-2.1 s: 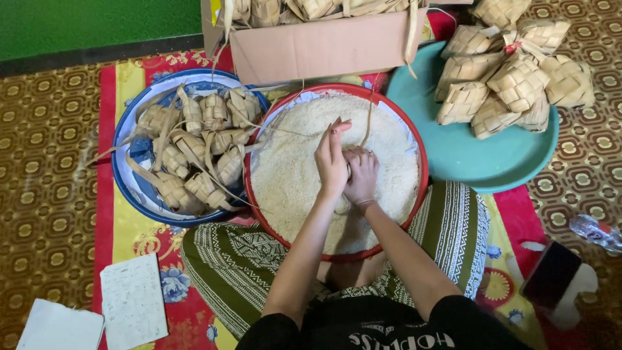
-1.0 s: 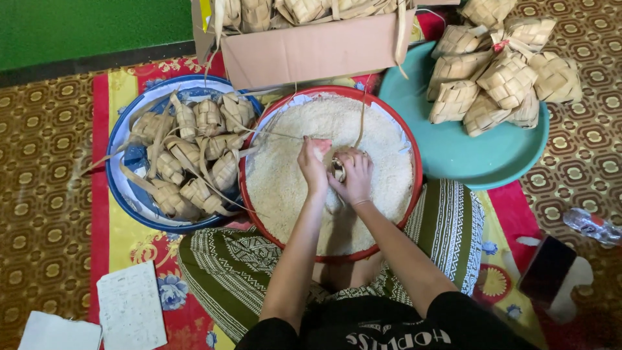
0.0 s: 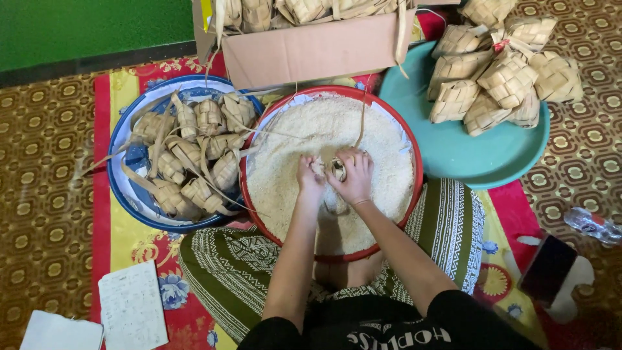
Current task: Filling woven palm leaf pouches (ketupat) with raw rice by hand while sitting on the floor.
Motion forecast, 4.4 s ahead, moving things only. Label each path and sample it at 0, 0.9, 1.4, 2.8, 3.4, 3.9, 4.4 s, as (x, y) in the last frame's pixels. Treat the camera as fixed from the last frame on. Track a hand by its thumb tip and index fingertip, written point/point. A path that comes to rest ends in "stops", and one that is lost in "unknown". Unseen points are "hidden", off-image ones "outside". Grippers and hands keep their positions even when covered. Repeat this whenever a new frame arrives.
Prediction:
left hand: (301, 155)/(309, 159) (314, 130)/(321, 128) (294, 153)/(304, 160) (304, 133)/(323, 139) (319, 134)/(327, 132) (296, 147)/(307, 150) (322, 127)/(342, 126)

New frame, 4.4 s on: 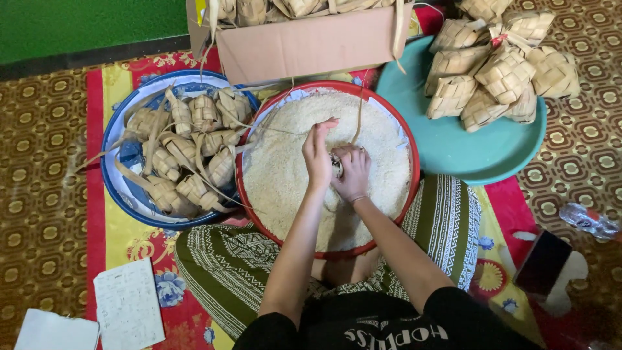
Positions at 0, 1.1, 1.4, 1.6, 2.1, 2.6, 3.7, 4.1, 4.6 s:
left hand: (318, 124)/(338, 123) (330, 137)/(338, 150) (315, 143)/(320, 150) (319, 147)/(322, 148) (295, 148)/(304, 149) (318, 148)/(317, 143) (327, 134)/(339, 139) (305, 152)/(313, 149) (321, 136)/(336, 145)

